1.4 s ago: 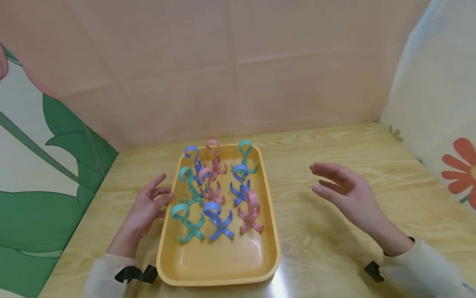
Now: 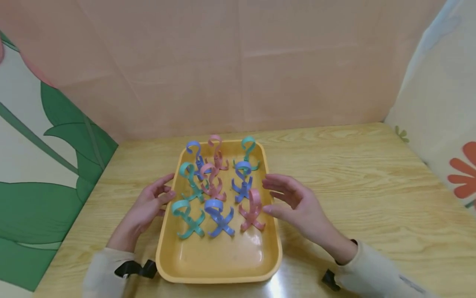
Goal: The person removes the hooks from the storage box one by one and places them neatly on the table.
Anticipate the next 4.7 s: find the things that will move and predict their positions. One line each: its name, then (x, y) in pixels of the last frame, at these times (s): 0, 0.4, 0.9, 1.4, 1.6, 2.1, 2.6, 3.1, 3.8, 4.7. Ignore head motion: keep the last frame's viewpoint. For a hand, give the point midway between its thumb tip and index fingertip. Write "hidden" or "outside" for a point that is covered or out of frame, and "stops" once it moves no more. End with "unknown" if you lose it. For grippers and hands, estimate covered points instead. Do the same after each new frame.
pink plastic hook: (253, 212) (253, 212) (253, 212) (252, 212) (252, 212) (252, 212) (253, 217) (252, 216) (264, 198) (291, 163)
right hand: (275, 192) (265, 192) (257, 196) (257, 196) (256, 197) (256, 198) (256, 201) (256, 201) (274, 179) (300, 143)

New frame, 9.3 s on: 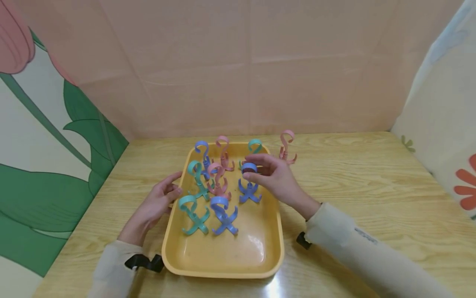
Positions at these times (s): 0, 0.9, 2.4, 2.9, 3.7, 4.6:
blue plastic hook: (249, 185) (250, 185) (290, 170) (312, 164) (316, 156) (312, 153)
right hand: (254, 167) (253, 172) (304, 152) (324, 146) (324, 139) (320, 137)

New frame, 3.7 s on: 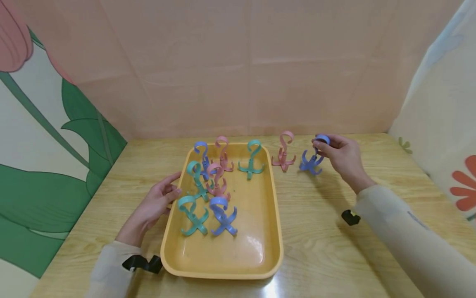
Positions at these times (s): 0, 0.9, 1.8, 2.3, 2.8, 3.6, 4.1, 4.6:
right hand: (323, 140) (319, 138) (319, 136) (323, 128) (307, 130) (268, 148) (260, 141) (259, 142)

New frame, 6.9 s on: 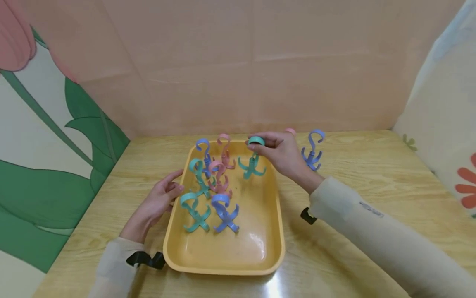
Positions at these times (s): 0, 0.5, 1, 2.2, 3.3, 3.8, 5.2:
green plastic hook: (254, 158) (265, 162) (291, 163) (347, 155) (341, 154) stops
right hand: (258, 143) (272, 145) (303, 146) (357, 137) (351, 141) (351, 143) (316, 155)

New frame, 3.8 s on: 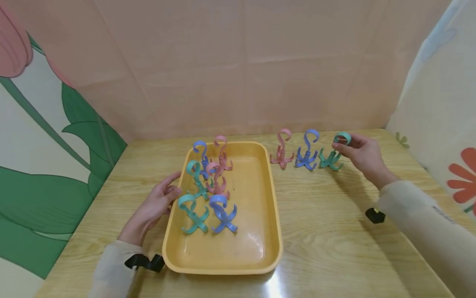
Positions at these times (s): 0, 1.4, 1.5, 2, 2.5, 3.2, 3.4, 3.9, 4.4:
right hand: (345, 142) (311, 155) (302, 159) (256, 182) (228, 194) (216, 206) (216, 206) stops

